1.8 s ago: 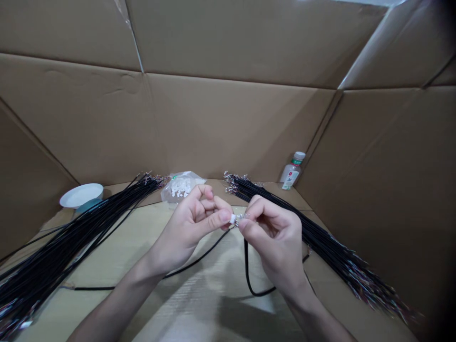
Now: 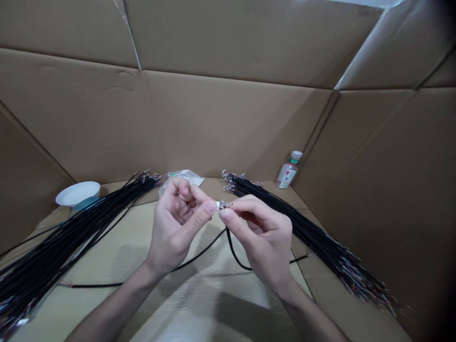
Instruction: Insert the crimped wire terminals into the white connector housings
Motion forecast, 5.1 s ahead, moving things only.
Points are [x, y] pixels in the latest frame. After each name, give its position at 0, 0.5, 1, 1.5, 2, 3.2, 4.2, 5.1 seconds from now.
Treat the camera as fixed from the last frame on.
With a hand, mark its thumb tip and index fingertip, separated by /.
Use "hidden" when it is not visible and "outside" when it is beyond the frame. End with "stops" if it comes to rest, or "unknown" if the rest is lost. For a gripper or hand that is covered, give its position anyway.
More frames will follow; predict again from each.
black cable with crimped wires: [243, 267] [245, 270] [247, 273] [247, 277] [245, 275] [244, 280] [244, 279] [247, 288]
white connector housing: [217, 205] [222, 209] [224, 206] [222, 208] [222, 209] [216, 210] [216, 209] [219, 216]
left hand: [215, 202]/[191, 200] [223, 204]/[198, 198] [222, 206]/[202, 195] [219, 211]/[224, 193] [220, 209]/[226, 205] [213, 210]/[212, 212] [217, 209]/[213, 216] [220, 215]/[218, 214]
right hand: [222, 213]/[223, 217] [228, 211]/[229, 222] [228, 207]/[232, 216] [227, 207]/[230, 214] [227, 207]/[231, 215] [219, 201]/[217, 214] [218, 208]/[220, 215] [219, 211]/[226, 223]

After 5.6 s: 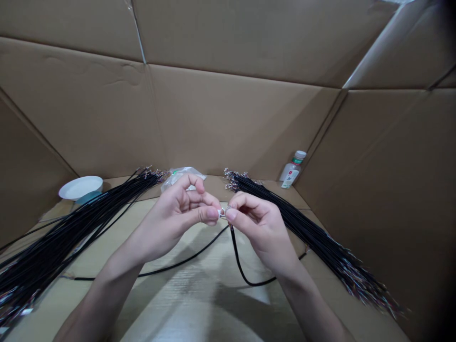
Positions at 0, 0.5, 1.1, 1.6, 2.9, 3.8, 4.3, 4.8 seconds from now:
black cable with crimped wires: [249, 283] [251, 286] [252, 285] [249, 279] [264, 292] [291, 304] [330, 320] [299, 304]
white connector housing: [219, 213] [223, 220] [225, 221] [224, 214] [223, 207] [270, 187] [296, 192] [269, 203]
black cable with fitted white connector: [155, 272] [155, 272] [155, 272] [155, 272] [155, 272] [157, 273] [201, 315] [122, 319]
left hand: [220, 208]/[204, 196] [230, 217]/[213, 200] [232, 217]/[219, 197] [231, 207]/[201, 191] [207, 215]/[186, 214] [241, 227]/[237, 223] [246, 216]/[228, 237] [254, 242]/[230, 255]
right hand: [224, 209]/[231, 222] [230, 226]/[238, 232] [233, 224]/[241, 231] [230, 215]/[230, 225] [233, 200]/[234, 213] [279, 186]/[276, 196] [308, 192]/[312, 202] [278, 205]/[284, 211]

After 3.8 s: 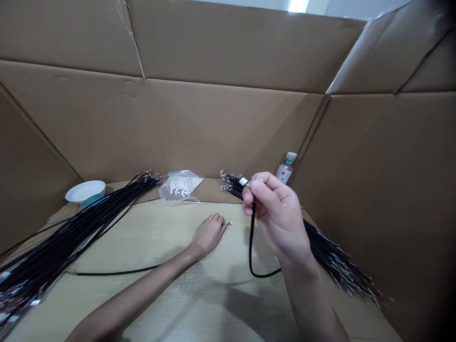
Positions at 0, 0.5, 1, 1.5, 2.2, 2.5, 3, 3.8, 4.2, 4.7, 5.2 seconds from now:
black cable with crimped wires: [254, 275] [275, 278] [252, 267] [251, 265] [246, 276] [240, 276] [237, 275] [232, 275] [233, 273] stops
white connector housing: [243, 181] [259, 183] [238, 193] [239, 191] [211, 203] [204, 208] [203, 208] [194, 210] [195, 209] [196, 208] [198, 206]
black cable with fitted white connector: [152, 268] [184, 290] [116, 285] [117, 281] [105, 260] [171, 245] stops
left hand: [233, 225]/[230, 222] [227, 208]/[212, 227] [227, 226]/[210, 241] [226, 227]/[215, 239] [210, 208]/[211, 187] [199, 217]/[215, 183] [195, 203]/[213, 202] [201, 213]/[210, 205] [197, 210]/[206, 211] [189, 208]/[196, 207] [192, 207]/[198, 206]
right hand: [249, 180]/[250, 189] [267, 183]/[272, 191] [244, 194]/[249, 199] [245, 190]/[246, 195] [220, 202]/[221, 206] [211, 206]/[212, 212] [210, 208]/[215, 210] [196, 216]/[202, 215] [196, 219]/[203, 214] [195, 225]/[206, 209] [198, 216]/[206, 208]

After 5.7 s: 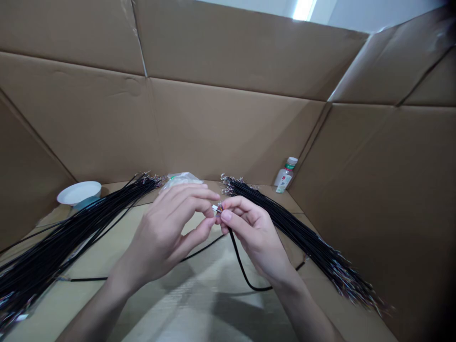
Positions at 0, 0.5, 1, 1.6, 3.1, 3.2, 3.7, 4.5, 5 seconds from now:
black cable with crimped wires: [254, 288] [252, 290] [248, 283] [255, 294] [250, 290] [252, 291] [254, 295] stops
white connector housing: [215, 208] hidden hidden [217, 222] [222, 217] [225, 219] [225, 223] stops
left hand: [208, 216]/[212, 217] [210, 219]/[210, 224] [207, 219]/[210, 224] [210, 210]/[214, 212] [222, 220]/[219, 220] [222, 222]/[220, 223] [227, 225]/[219, 223] [230, 225]/[223, 223] [230, 225]/[224, 221]
right hand: [220, 210]/[219, 210] [215, 221]/[218, 221] [217, 215]/[219, 219] [219, 214]/[222, 225] [225, 212]/[227, 222] [226, 212]/[229, 223] [227, 220]/[233, 229] [232, 222]/[240, 234] [231, 218]/[238, 230]

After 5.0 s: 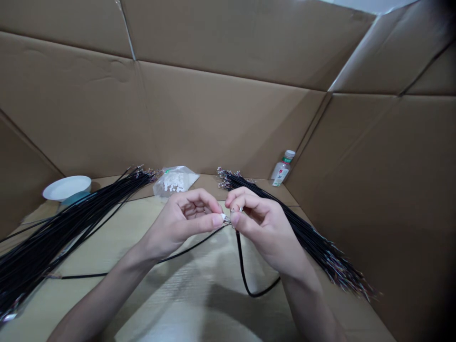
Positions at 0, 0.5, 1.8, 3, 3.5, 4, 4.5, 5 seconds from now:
black cable with crimped wires: [252, 294] [251, 293] [248, 286] [244, 281] [248, 281] [245, 274] [244, 269] [240, 265]
white connector housing: [224, 218] [225, 216] [221, 217] [216, 208] [216, 205] [211, 205] [211, 201] [211, 197]
left hand: [226, 220]/[220, 216] [226, 219]/[220, 215] [218, 223]/[218, 222] [213, 214]/[211, 213] [205, 211]/[219, 207] [200, 212]/[214, 215] [210, 203]/[215, 198] [205, 211]/[216, 214]
right hand: [227, 213]/[234, 225] [229, 215]/[234, 223] [226, 220]/[225, 222] [218, 209]/[224, 217] [224, 199]/[225, 205] [216, 211]/[216, 211] [214, 205]/[213, 207] [221, 198]/[222, 204]

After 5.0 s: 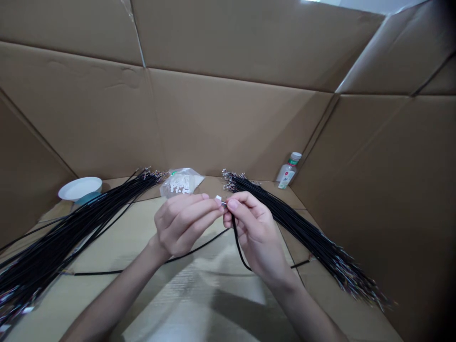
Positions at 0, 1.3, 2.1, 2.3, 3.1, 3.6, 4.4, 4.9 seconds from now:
black cable with crimped wires: [248, 267] [282, 260] [281, 260] [283, 260] [298, 262] [306, 261] [246, 242] [247, 242]
white connector housing: [218, 199] [216, 197] hidden hidden [221, 208] [223, 214] [224, 216] [226, 218]
left hand: [212, 213]/[223, 216] [208, 198]/[213, 197] [210, 203]/[217, 205] [213, 204]/[219, 202] [220, 204]/[223, 221] [226, 210]/[226, 227] [227, 211]/[228, 228] [230, 212]/[229, 228]
right hand: [228, 200]/[229, 206] [224, 208]/[222, 205] [217, 208]/[217, 211] [218, 208]/[219, 214] [231, 218]/[225, 224] [236, 224]/[231, 231] [237, 224]/[231, 232] [237, 222]/[232, 228]

